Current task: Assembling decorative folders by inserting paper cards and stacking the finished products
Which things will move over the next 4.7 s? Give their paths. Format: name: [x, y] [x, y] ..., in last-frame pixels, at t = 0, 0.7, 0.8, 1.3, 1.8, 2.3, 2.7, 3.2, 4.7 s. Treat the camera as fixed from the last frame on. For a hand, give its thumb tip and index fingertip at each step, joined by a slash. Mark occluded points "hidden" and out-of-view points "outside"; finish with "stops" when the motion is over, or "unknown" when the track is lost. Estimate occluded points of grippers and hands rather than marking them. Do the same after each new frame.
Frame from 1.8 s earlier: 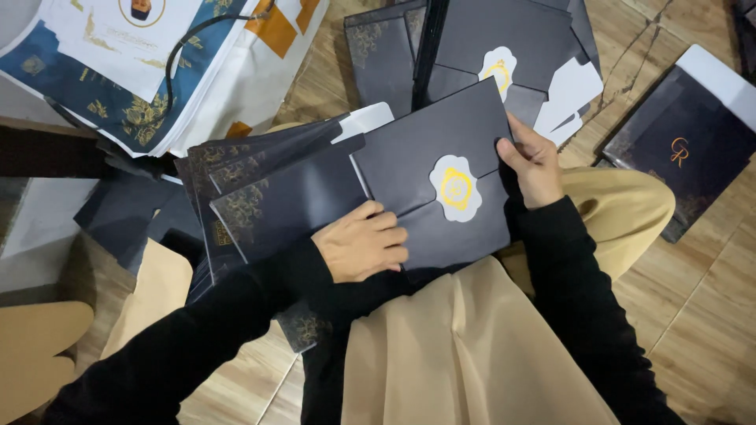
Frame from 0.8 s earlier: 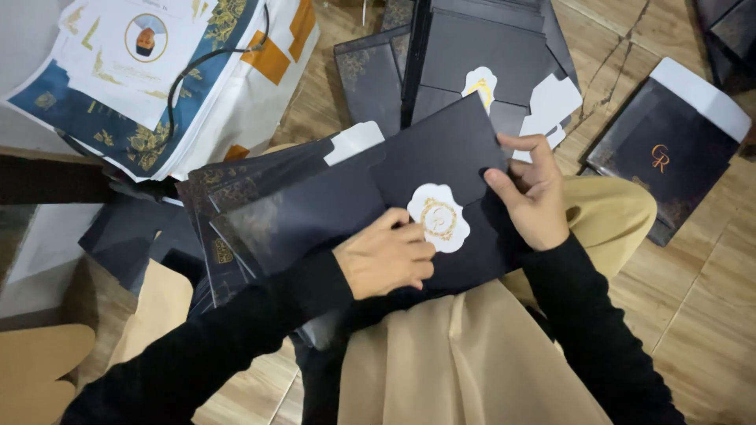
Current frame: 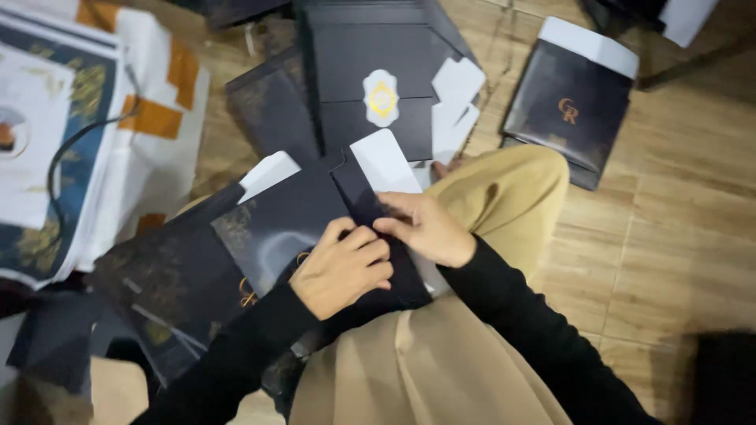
dark envelope with gold GR monogram: [313, 242] [573, 93] [597, 79] [589, 82] stops
black card with white and gold seal: [378, 94] [378, 94] [378, 94] [373, 94] [340, 123] [281, 143] [293, 94] [278, 172] [357, 203]
dark envelope with gold GR monogram: [189, 277] [189, 277] [189, 277] [189, 277] [189, 277] [189, 277] [189, 277] [189, 277] [259, 296]
left hand: [392, 278]/[386, 265] [311, 218]/[299, 182] [298, 227]/[288, 194] [298, 237]/[294, 205] [306, 261]/[294, 241] [319, 278]/[304, 246] [320, 270]/[303, 244] [319, 280]/[308, 254] [275, 249]/[276, 233]

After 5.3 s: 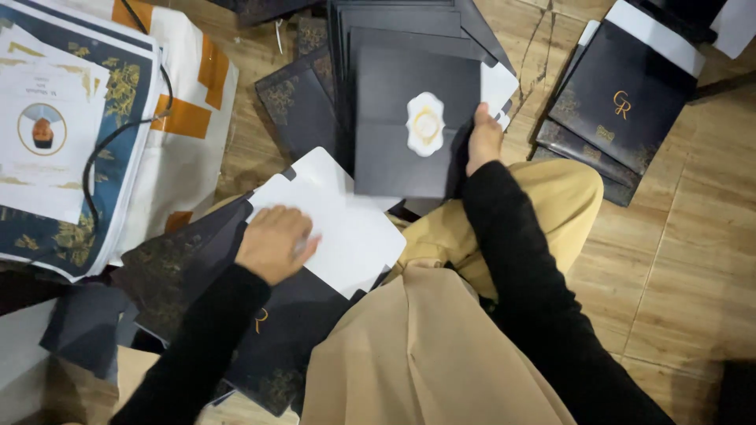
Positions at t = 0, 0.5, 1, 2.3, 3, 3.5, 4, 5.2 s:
black card with white and gold seal: [421, 123] [409, 147] [430, 130] [376, 186] [379, 176] [546, 36] [489, 81] [393, 189]
black card with white and gold seal: [406, 65] [406, 65] [388, 19] [404, 78] stops
dark envelope with gold GR monogram: [266, 301] [268, 277] [268, 277] [268, 277] [244, 291] [251, 298] [285, 277] [262, 290]
left hand: [321, 234]/[307, 224] [339, 130]/[341, 106] [322, 63]/[321, 52] [324, 283]/[315, 256] [305, 269]/[290, 243] [261, 212]/[249, 201] [254, 185]/[257, 175] [327, 302]/[320, 259]
right hand: [480, 101]/[480, 115] [462, 109]/[460, 118] [499, 107]/[492, 105] [420, 153]/[419, 162] [430, 154]/[427, 158] [686, 45]/[682, 6] [548, 3]/outside [441, 156]/[440, 149]

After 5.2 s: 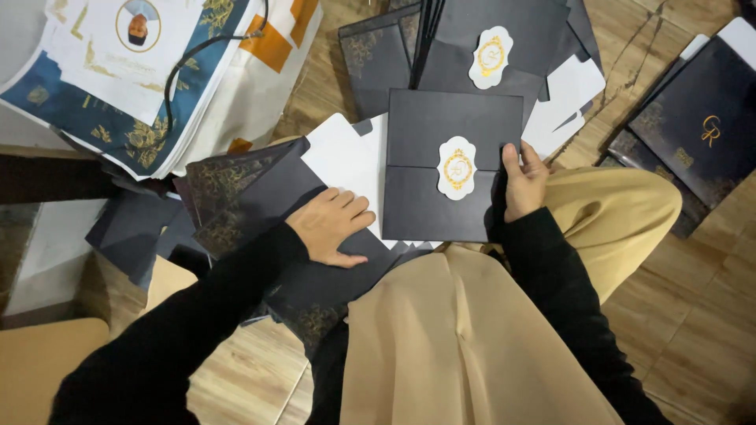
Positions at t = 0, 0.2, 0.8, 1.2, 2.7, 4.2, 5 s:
black card with white and gold seal: [454, 166] [460, 168] [457, 169] [463, 169] [523, 40] stops
dark envelope with gold GR monogram: [310, 236] [310, 236] [296, 258] [293, 261] [275, 269] [411, 141] [456, 136]
left hand: [367, 262]/[368, 218] [372, 256]/[373, 216] [292, 175]/[298, 169] [310, 239]/[311, 205] [312, 210]/[309, 185] [424, 196]/[428, 170] [375, 140]/[373, 126]
right hand: [509, 144]/[510, 136] [512, 143]/[512, 137] [516, 143]/[516, 137] [516, 142]/[515, 135] [351, 228]/[361, 219] [487, 111]/[445, 95] [569, 107]/[575, 116]

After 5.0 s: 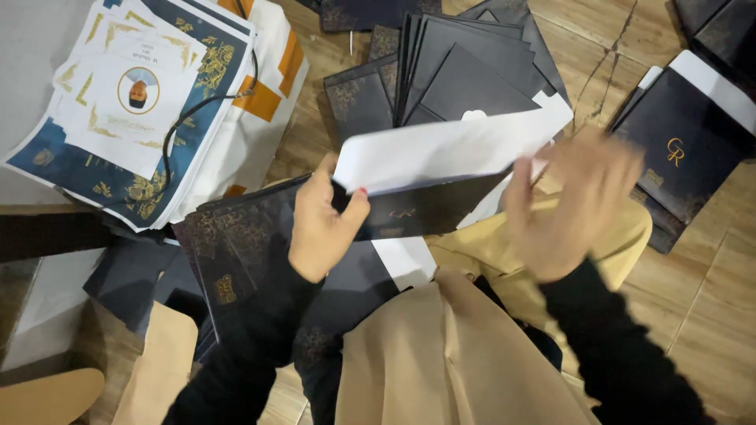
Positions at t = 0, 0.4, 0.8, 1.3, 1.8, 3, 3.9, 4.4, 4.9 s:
black card with white and gold seal: [472, 92] [472, 92] [472, 92] [472, 92] [467, 132] [503, 168] [531, 177] [536, 174] [522, 175]
dark envelope with gold GR monogram: [431, 183] [442, 232] [438, 237] [427, 242] [365, 191] [351, 258] [364, 264] [366, 266] [348, 251]
left hand: [359, 189]/[357, 177] [362, 221]/[353, 216] [403, 262]/[420, 221] [380, 262]/[379, 269] [322, 231]/[320, 229] [386, 253]/[390, 266] [393, 267]/[392, 237] [394, 274]/[395, 243] [377, 229]/[364, 230]
right hand: [527, 156]/[534, 162] [408, 255]/[399, 242] [439, 258]/[423, 245] [598, 308]/[556, 301] [490, 152]/[509, 159] [572, 157]/[605, 76] [626, 155]/[640, 54] [632, 148]/[653, 53] unknown

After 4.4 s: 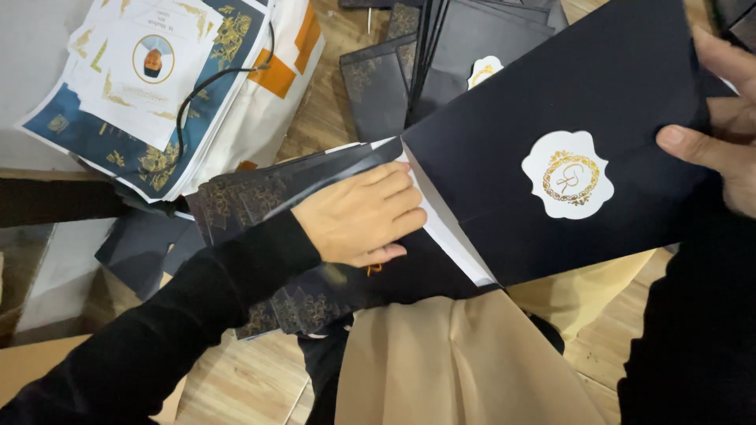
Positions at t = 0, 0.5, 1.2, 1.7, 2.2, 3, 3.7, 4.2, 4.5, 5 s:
black card with white and gold seal: [561, 153] [546, 154] [525, 155] [515, 169] [508, 194] [522, 179] [520, 176] [525, 160] hidden hidden
dark envelope with gold GR monogram: [378, 242] [362, 226] [371, 239] [353, 246] [347, 240] [372, 177] [413, 202] [435, 210] [432, 221] [406, 167]
left hand: [405, 252]/[409, 220] [392, 204]/[378, 205] [413, 211]/[411, 205] [412, 208]/[401, 208] [422, 204]/[419, 197] [327, 193]/[322, 185] [352, 192]/[300, 145] [378, 215]/[360, 190] [397, 233]/[375, 205] [337, 212]/[318, 183]

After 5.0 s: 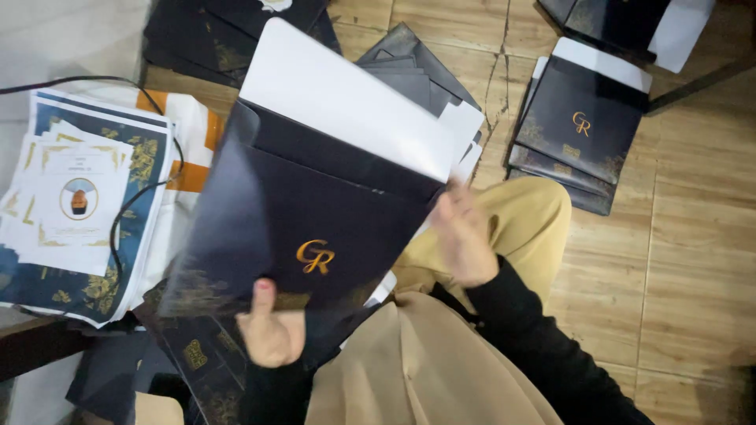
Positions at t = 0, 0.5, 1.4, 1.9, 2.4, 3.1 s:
dark envelope with gold GR monogram: [317, 224] [376, 173] [350, 162] [351, 152] [351, 142] [329, 166]
dark envelope with gold GR monogram: [626, 18] [626, 18] [626, 18] [641, 5] [639, 15] outside
left hand: [266, 283]/[246, 262] [312, 174]/[294, 156] [293, 176]/[280, 193] unknown
right hand: [439, 195]/[453, 159] [431, 165]/[440, 142] [526, 80]/[508, 77] [638, 53]/[628, 61] [639, 73]/[644, 59] outside

